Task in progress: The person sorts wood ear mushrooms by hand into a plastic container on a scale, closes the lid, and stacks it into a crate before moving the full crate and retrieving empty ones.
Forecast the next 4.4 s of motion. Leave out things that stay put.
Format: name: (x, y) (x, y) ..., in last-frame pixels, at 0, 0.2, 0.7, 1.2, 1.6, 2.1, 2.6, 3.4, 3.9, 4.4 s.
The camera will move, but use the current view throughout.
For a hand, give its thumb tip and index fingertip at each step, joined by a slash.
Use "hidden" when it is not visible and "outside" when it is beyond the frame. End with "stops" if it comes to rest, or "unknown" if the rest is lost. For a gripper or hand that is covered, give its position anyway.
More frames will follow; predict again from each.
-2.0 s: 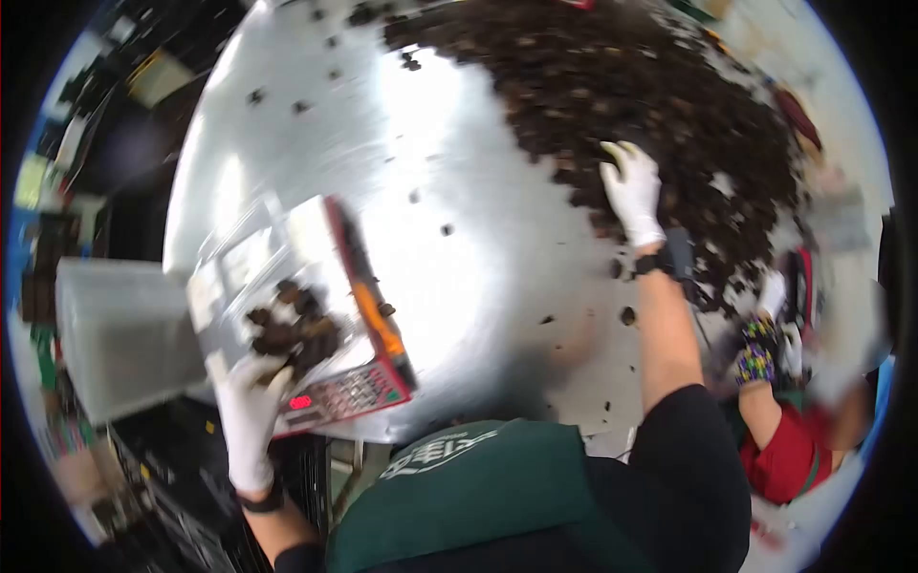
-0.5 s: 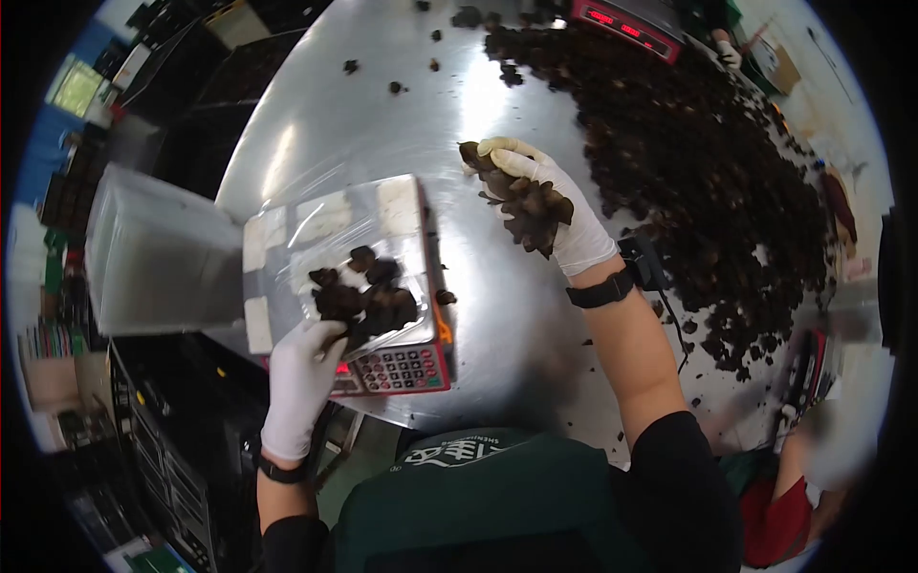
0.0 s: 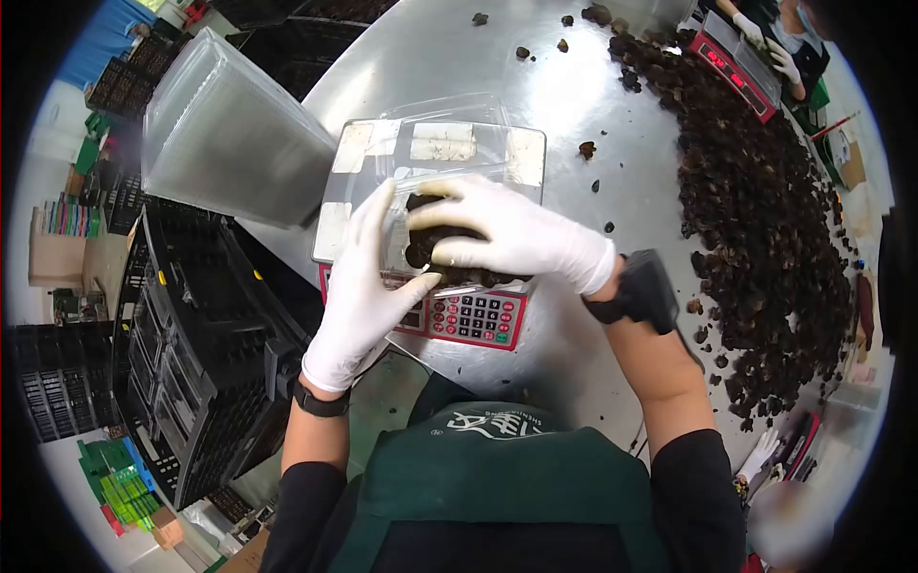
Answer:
clear plastic clamshell container: (462, 208) (462, 208) (462, 208) (462, 208) (462, 208) (462, 208) (462, 208) (459, 208) (464, 213) (457, 229)
handful of wood ear mushrooms: (448, 241) (470, 229) hidden hidden hidden hidden hidden hidden hidden hidden
small clump of wood ear mushrooms: hidden hidden hidden hidden (707, 234) (473, 195) hidden hidden hidden hidden
small bunch of wood ear mushrooms: hidden hidden hidden hidden hidden hidden hidden (648, 311) (614, 305) (553, 313)
left hand: (422, 274)/(394, 185) (427, 278)/(407, 195) (454, 257)/(475, 215) (473, 229)/(505, 189) (347, 208)/(338, 164) (312, 247)/(300, 209) (326, 244)/(318, 210) (380, 134)/(367, 113) (341, 183)/(360, 129) (383, 285)/(374, 233)
right hand: (447, 241)/(424, 216) (523, 175)/(489, 147) (705, 254)/(706, 237) (682, 206)/(697, 181) (702, 220)/(706, 215) (445, 205)/(451, 177) (466, 147)/(471, 148) (663, 280)/(649, 280) (615, 271)/(596, 278) (537, 267)/(536, 298)

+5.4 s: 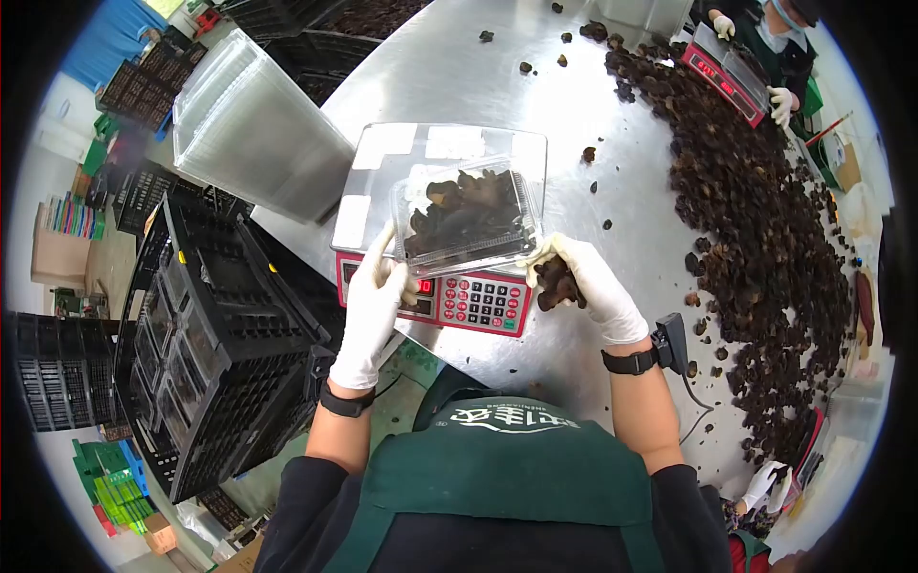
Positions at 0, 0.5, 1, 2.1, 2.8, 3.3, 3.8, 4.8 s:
clear plastic clamshell container: (465, 216) (463, 215) (464, 215) (464, 193) stops
small bunch of wood ear mushrooms: (556, 282) (548, 283) (555, 280) (556, 274) (578, 263) (568, 242) (557, 222) (535, 245)
left hand: (405, 267)/(393, 224) (409, 269)/(391, 226) (404, 274)/(397, 229) (394, 167)/(364, 144) (503, 214)/(512, 206) (474, 211)/(485, 198) (474, 219)/(499, 203) (472, 211)/(484, 206)
right hand: (547, 238)/(537, 273) (523, 251)/(528, 262) (545, 245)/(538, 263) (545, 239)/(534, 256) (558, 232)/(553, 241) (505, 220)/(507, 220) (540, 214)/(540, 212) (501, 218)/(500, 197)

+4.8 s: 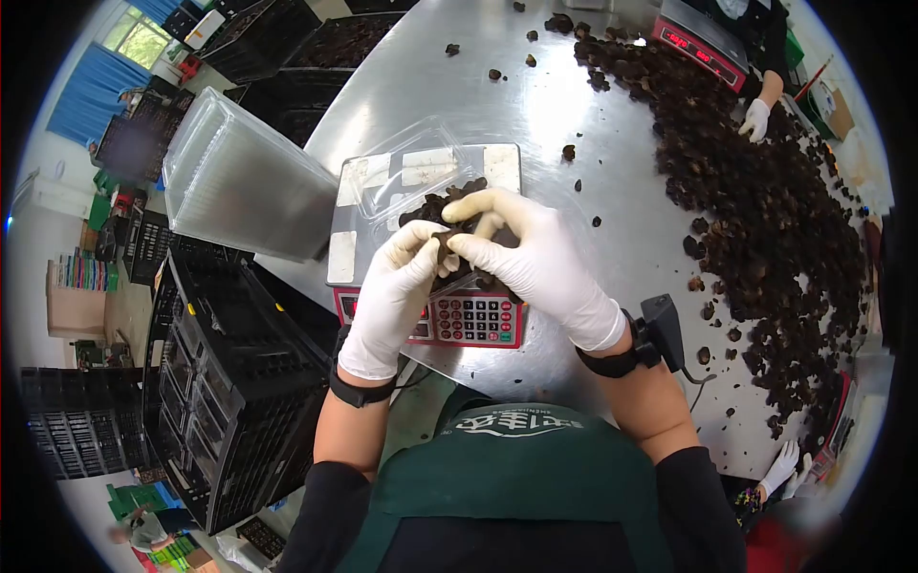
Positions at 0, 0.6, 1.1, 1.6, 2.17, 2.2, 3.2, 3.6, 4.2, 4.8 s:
clear plastic clamshell container: (438, 212) (438, 212) (438, 221) (441, 237) (440, 233) (439, 233) (188, 489) (197, 479) hidden hidden
small bunch of wood ear mushrooms: (498, 265) (569, 275) (549, 274) (551, 257) (540, 270) (541, 272) (549, 325) (523, 334) (585, 393) (619, 430)
left hand: (433, 241)/(447, 233) (412, 243)/(405, 223) (353, 203)/(339, 176) (373, 306)/(390, 254) (399, 294)/(375, 254) (399, 298)/(376, 257) (197, 510)/(185, 512) (207, 486)/(211, 489) (191, 193)/(183, 168) (156, 156)/(152, 144)
right hand: (459, 244)/(459, 223) (554, 227)/(544, 241) (527, 231)/(517, 222) (511, 221)/(497, 224) (513, 238)/(516, 265) (515, 242)/(518, 269) (504, 303)/(493, 320) (473, 318)/(471, 333) (587, 368)/(567, 378) (647, 411)/(628, 411)

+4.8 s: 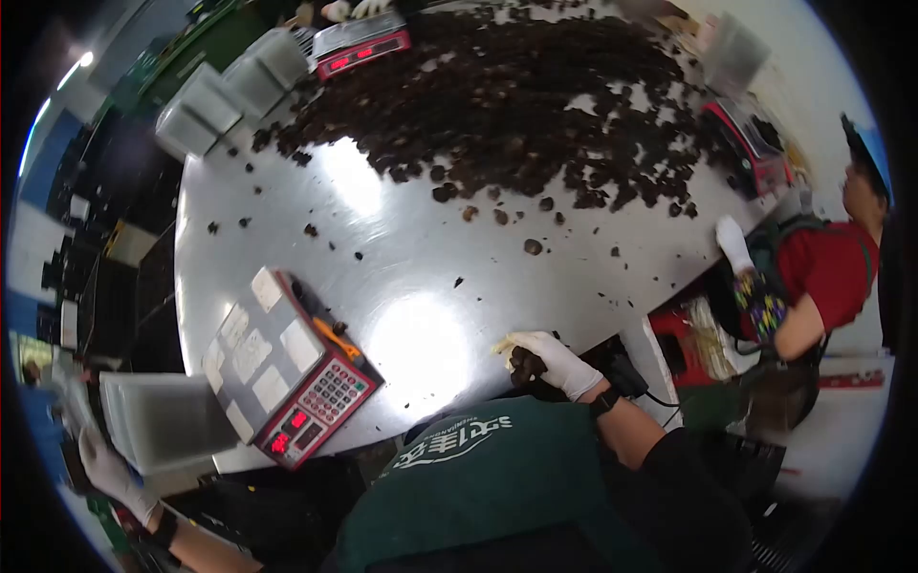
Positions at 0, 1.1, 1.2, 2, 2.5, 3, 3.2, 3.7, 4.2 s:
clear plastic clamshell container: (75, 405) (254, 352) stops
small bunch of wood ear mushrooms: (525, 365) (265, 365) stops
handful of wood ear mushrooms: hidden hidden hidden hidden hidden (538, 161) (543, 157) (520, 152) (499, 140)
left hand: (98, 428)/(92, 424) (292, 400)/(279, 395) (291, 402)/(275, 396) (409, 377)/(402, 345) (465, 359)/(453, 327) stops
right hand: (510, 335)/(497, 350) (325, 338)/(320, 324) (384, 326)/(380, 313) (575, 237)/(590, 207) (507, 145)/(520, 105) (537, 169)/(534, 152) (538, 168)/(540, 138) (512, 149)/(514, 149) (491, 144)/(493, 141)

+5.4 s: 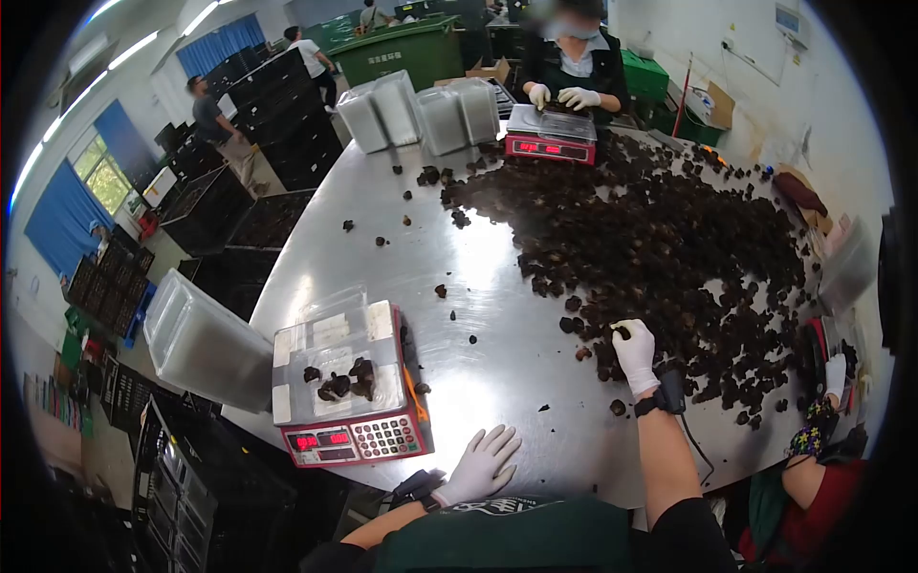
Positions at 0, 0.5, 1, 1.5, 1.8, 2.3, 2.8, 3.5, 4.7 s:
handful of wood ear mushrooms: (621, 335) (523, 362) (362, 378) (326, 384) (319, 382) (325, 379) (337, 386) (337, 386) (344, 384)
wood ear mushroom piece: hidden hidden hidden hidden (302, 374) (317, 393) (392, 446) (399, 455) (522, 468)
left hand: (513, 468)/(519, 441) (462, 458)/(470, 443) (331, 380)/(321, 364) (309, 382)/(305, 380) (300, 382)/(296, 380) (321, 398)/(316, 392) (391, 452)/(394, 441) (396, 460)/(398, 453) (324, 390)/(319, 379)
right hand: (616, 331)/(617, 325) (510, 333)/(502, 330) (338, 355)/(336, 355) (328, 391)/(316, 372) (312, 379)/(312, 369) (327, 400)/(332, 392) (400, 456)/(407, 449) (405, 467)/(417, 463) (528, 475)/(531, 475)

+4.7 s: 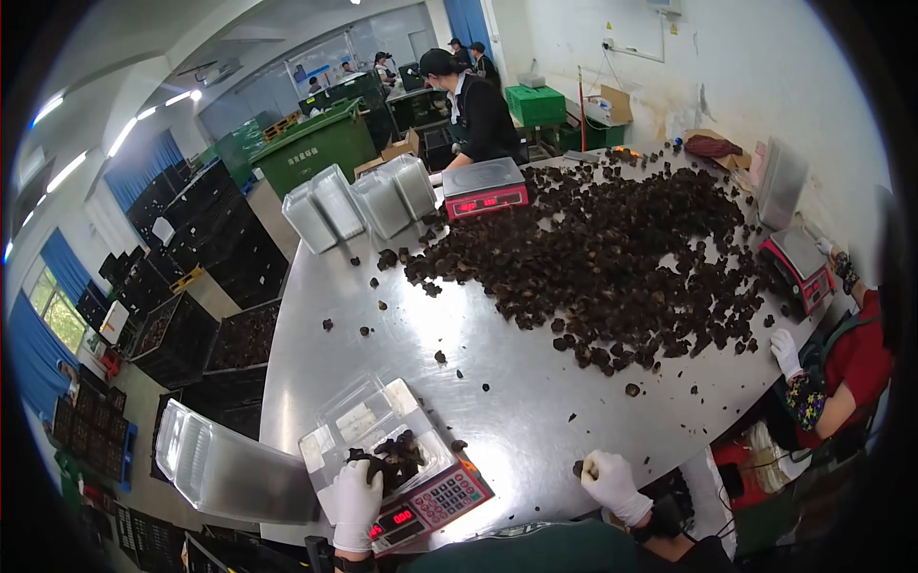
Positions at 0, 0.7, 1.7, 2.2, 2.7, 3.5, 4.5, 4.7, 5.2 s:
handful of wood ear mushrooms: hidden hidden hidden hidden hidden (575, 355) (365, 461) (362, 458) (388, 456)
left hand: (375, 474)/(367, 465) (381, 467)/(366, 445) (519, 470)/(521, 445) (561, 467)/(563, 442) (557, 467)/(559, 445) (558, 466)/(560, 444) (355, 489)/(333, 467) (363, 482)/(334, 460) (384, 465)/(371, 445)
right hand: (587, 471)/(590, 469) (706, 468)/(708, 461) (671, 361)/(676, 357) (681, 380)/(686, 367) (635, 354)/(635, 348) (575, 360)/(576, 349) (364, 461)/(355, 452) (364, 459)/(355, 445) (394, 437)/(386, 439)

